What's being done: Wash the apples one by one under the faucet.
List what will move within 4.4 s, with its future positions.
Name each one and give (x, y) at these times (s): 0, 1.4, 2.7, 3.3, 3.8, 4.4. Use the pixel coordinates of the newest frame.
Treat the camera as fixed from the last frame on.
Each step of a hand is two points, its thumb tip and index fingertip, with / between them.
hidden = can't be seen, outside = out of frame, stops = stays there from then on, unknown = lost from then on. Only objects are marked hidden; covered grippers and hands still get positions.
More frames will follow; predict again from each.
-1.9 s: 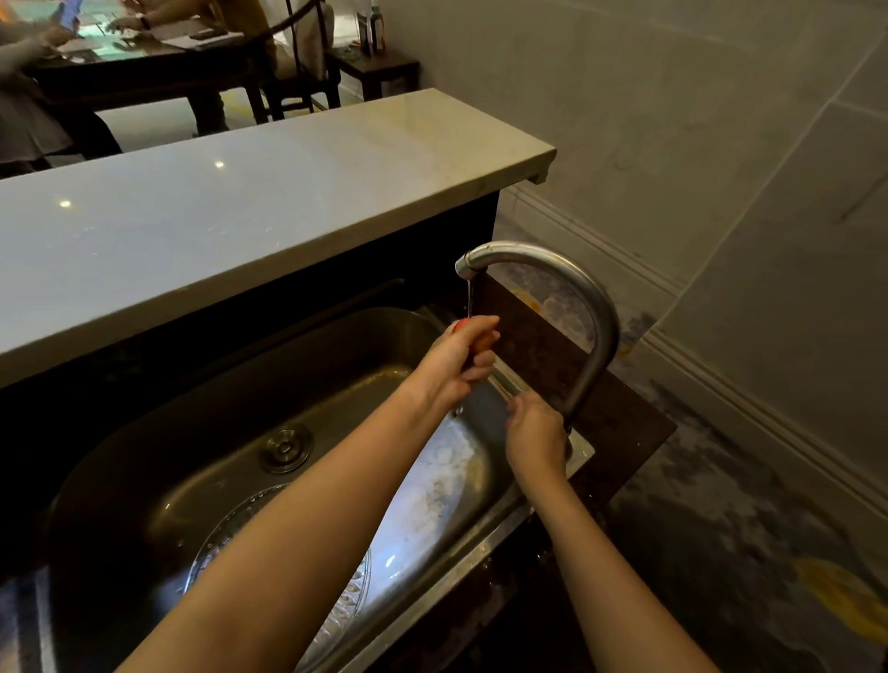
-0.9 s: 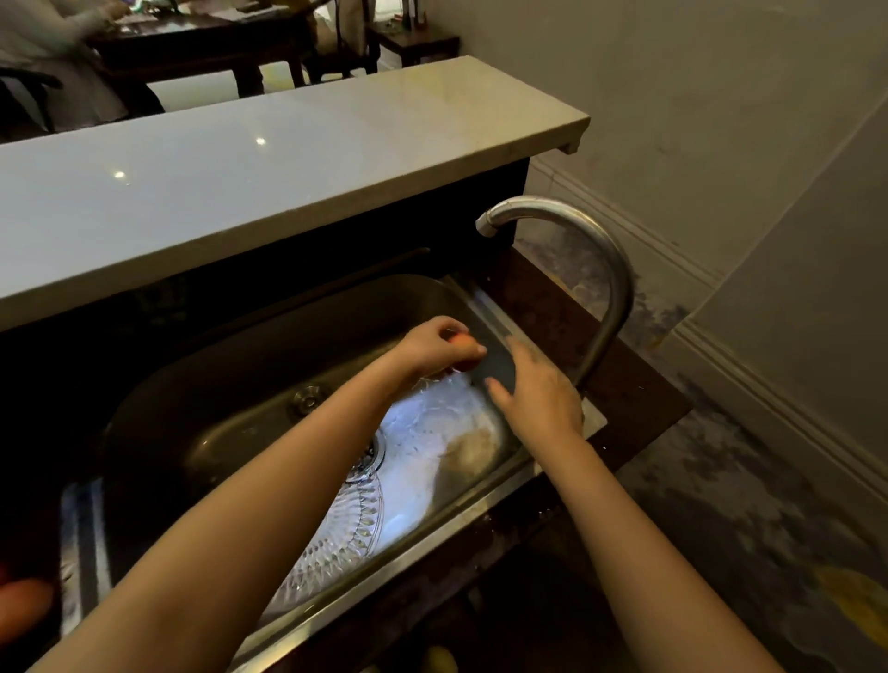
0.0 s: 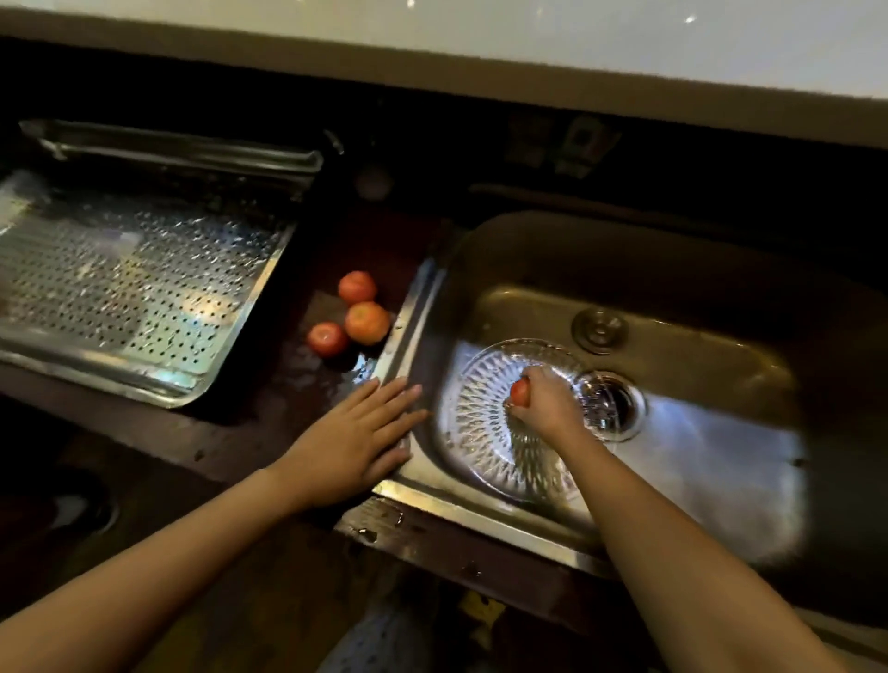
small red-orange apple: (522, 393) (464, 389) hidden hidden hidden hidden
larger red and orange apple: (366, 323) (427, 271) outside outside outside hidden
left hand: (408, 452)/(415, 417) (375, 285)/(400, 278) outside outside outside outside
right hand: (512, 408)/(523, 376) (422, 300)/(431, 242) outside outside outside outside

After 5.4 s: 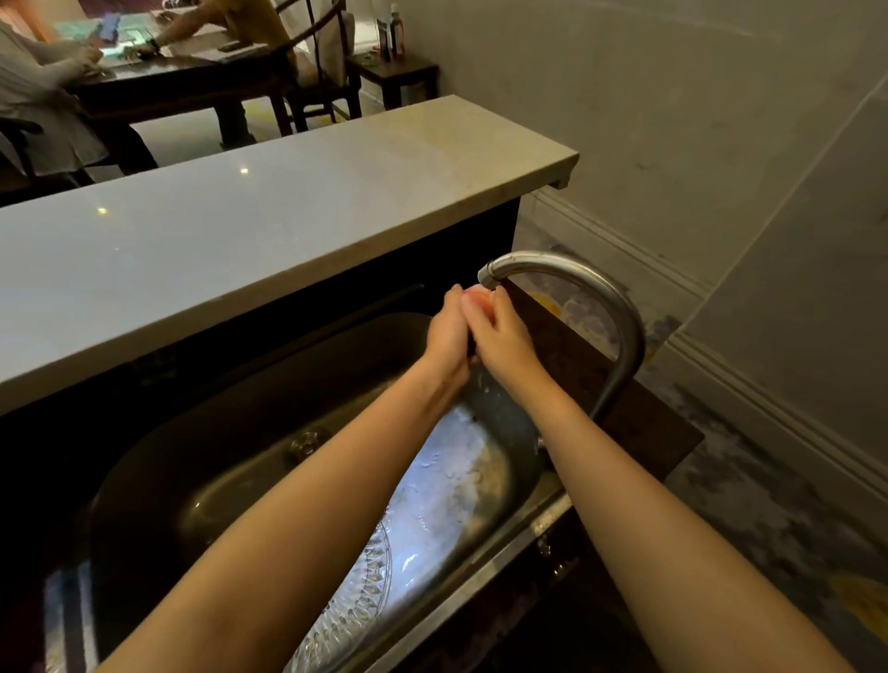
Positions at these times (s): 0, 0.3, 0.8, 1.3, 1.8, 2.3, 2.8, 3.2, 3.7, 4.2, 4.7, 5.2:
larger red and orange apple: (479, 301) (481, 307) (485, 317) (488, 325) (496, 330) (508, 337) (426, 444) (280, 535) (282, 583) stops
small red apple: outside outside outside outside outside outside outside outside outside outside outside (86, 446)
metal faucet handle: (545, 447) (545, 447) (545, 447) (551, 439) (556, 432) (561, 434) (557, 440) (557, 440) hidden hidden hidden hidden
left hand: (463, 285)/(491, 305) (492, 285)/(514, 294) (489, 288)/(513, 293) (474, 292)/(500, 308) (484, 297)/(510, 320) (509, 303)/(510, 323) (442, 425)/(433, 437) (252, 550)/(257, 547) outside outside outside (30, 430)/(104, 408)
right hand: (468, 292)/(457, 301) (499, 285)/(480, 293) (491, 291)/(477, 309) (542, 355)/(528, 366) (552, 415)/(538, 406) (546, 417)/(535, 412) (426, 446)/(429, 397) (277, 546)/(270, 510) (291, 601)/(276, 562) outside outside (55, 502)/(41, 417)

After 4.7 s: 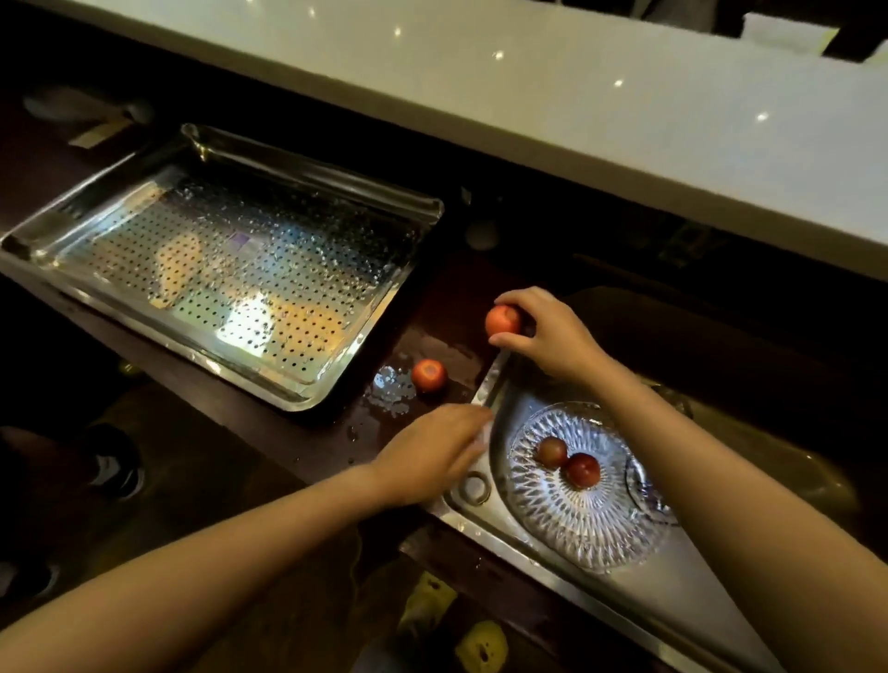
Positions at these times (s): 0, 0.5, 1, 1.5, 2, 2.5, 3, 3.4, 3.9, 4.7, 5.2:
small red apple: (504, 322) (786, 306) outside outside outside outside hidden hidden hidden outside outside
left hand: (487, 438)/(498, 406) (776, 263)/(805, 288) outside outside outside outside outside outside outside outside outside
right hand: (488, 339)/(493, 299) (756, 332)/(793, 261) outside outside outside outside outside outside outside outside outside

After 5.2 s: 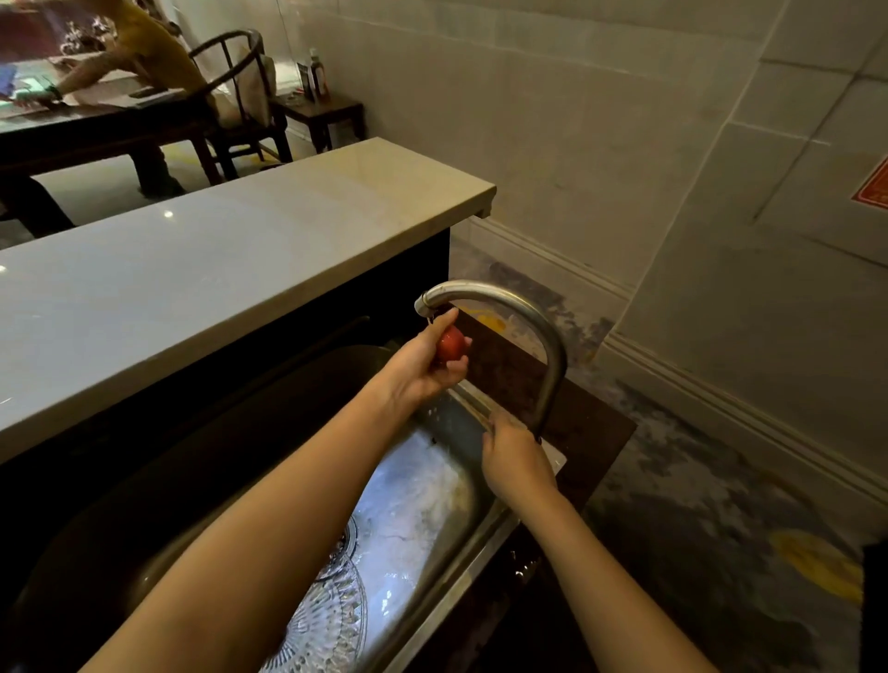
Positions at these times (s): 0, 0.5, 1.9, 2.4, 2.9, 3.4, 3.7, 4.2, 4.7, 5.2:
small red apple: (448, 344) (440, 357) (347, 502) (292, 604) (301, 630) stops
small red apple: hidden hidden outside outside outside outside outside (57, 570) (373, 414) (429, 372)
metal faucet handle: (509, 444) (510, 441) (507, 463) hidden hidden hidden hidden hidden (496, 430) (509, 447)
left hand: (458, 317)/(463, 334) (454, 334)/(448, 338) (352, 524)/(340, 471) outside outside outside outside (15, 567)/(72, 536) (360, 398)/(383, 401) (416, 353)/(435, 356)
right hand: (490, 431)/(487, 420) (495, 429)/(483, 431) (326, 503)/(338, 513) (285, 609)/(285, 589) (217, 635)/(217, 587) outside outside (56, 607)/(35, 534) (469, 413)/(475, 400) (491, 423)/(487, 432)

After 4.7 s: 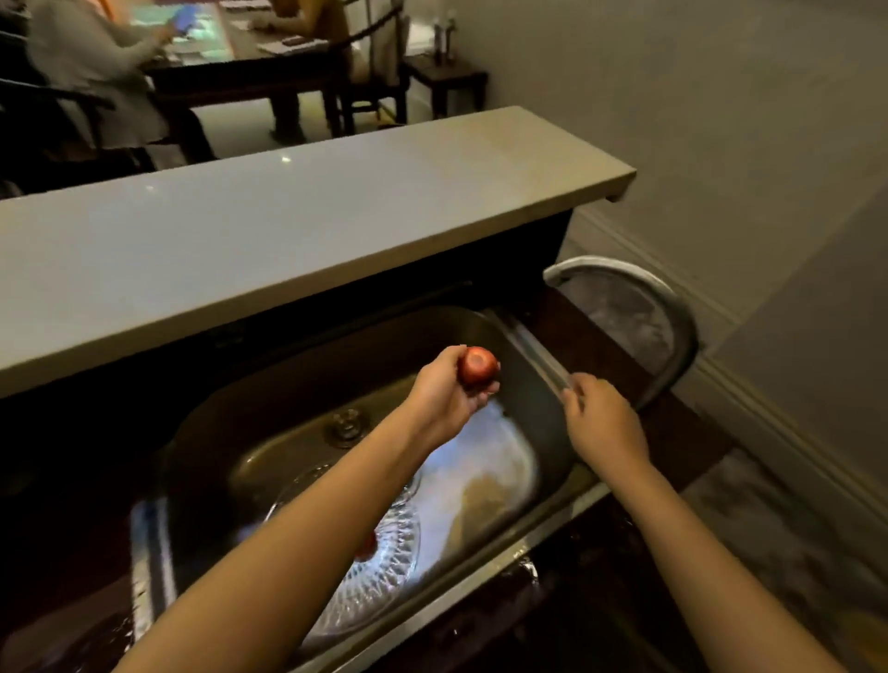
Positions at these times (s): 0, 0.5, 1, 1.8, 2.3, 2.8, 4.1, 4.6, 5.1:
small red apple: (477, 368) (531, 343) (537, 331) (544, 333) hidden hidden hidden (553, 323) (543, 325)
metal faucet handle: (594, 411) (598, 432) (597, 426) (588, 435) (588, 435) (588, 435) (588, 435) (588, 435) (596, 425)
left hand: (468, 351)/(488, 358) (523, 322)/(541, 329) (529, 311)/(542, 318) (549, 307)/(570, 321) (551, 279)/(568, 301) (551, 289)/(568, 295) (540, 291)/(560, 298) (560, 305)/(567, 311) (556, 304)/(555, 312)
right hand: (567, 389)/(572, 380) (583, 405)/(574, 414) (582, 397)/(574, 411) (561, 305)/(553, 309) (559, 284)/(542, 297) (557, 285)/(540, 296) (546, 292)/(530, 303) (586, 323)/(573, 320) (583, 414)/(569, 411)

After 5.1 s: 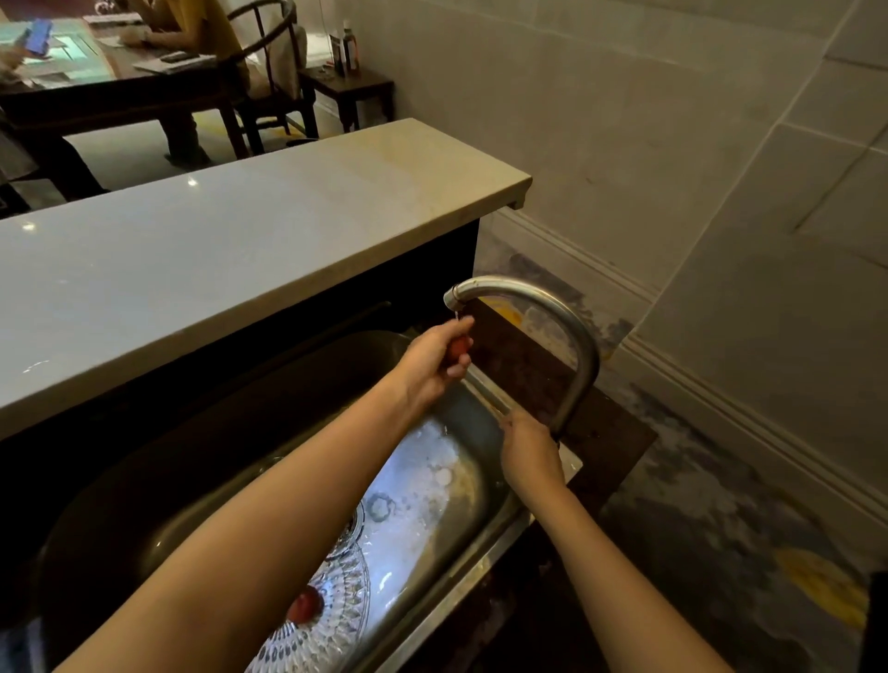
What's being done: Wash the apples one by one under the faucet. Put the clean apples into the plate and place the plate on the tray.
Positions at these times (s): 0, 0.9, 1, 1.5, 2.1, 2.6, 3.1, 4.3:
larger red and orange apple: hidden hidden hidden (271, 608) (271, 608) (270, 591) (270, 575) (268, 558)
small red apple: (304, 605) (304, 605) (304, 605) (304, 605) (304, 605) (304, 605) (305, 566) (280, 520)
small red apple: (458, 347) (451, 346) (451, 353) (407, 388) (236, 568) (249, 587) (243, 566) hidden
clear patterned glass plate: (287, 606) (287, 606) (287, 606) (287, 606) (287, 606) (284, 609) (282, 582) (268, 554)
left hand: (468, 323)/(468, 332) (475, 354)/(461, 334) (473, 350)/(460, 339) (425, 397)/(422, 378) (255, 561)/(236, 557) (271, 571)/(250, 561) (285, 546)/(273, 551) (261, 499)/(283, 522)
right hand: (512, 430)/(499, 428) (511, 427)/(503, 433) (507, 428)/(503, 433) (502, 427)/(495, 418) (355, 553)/(358, 563) (333, 547)/(353, 550) (323, 497)/(323, 529) (317, 459)/(310, 474)

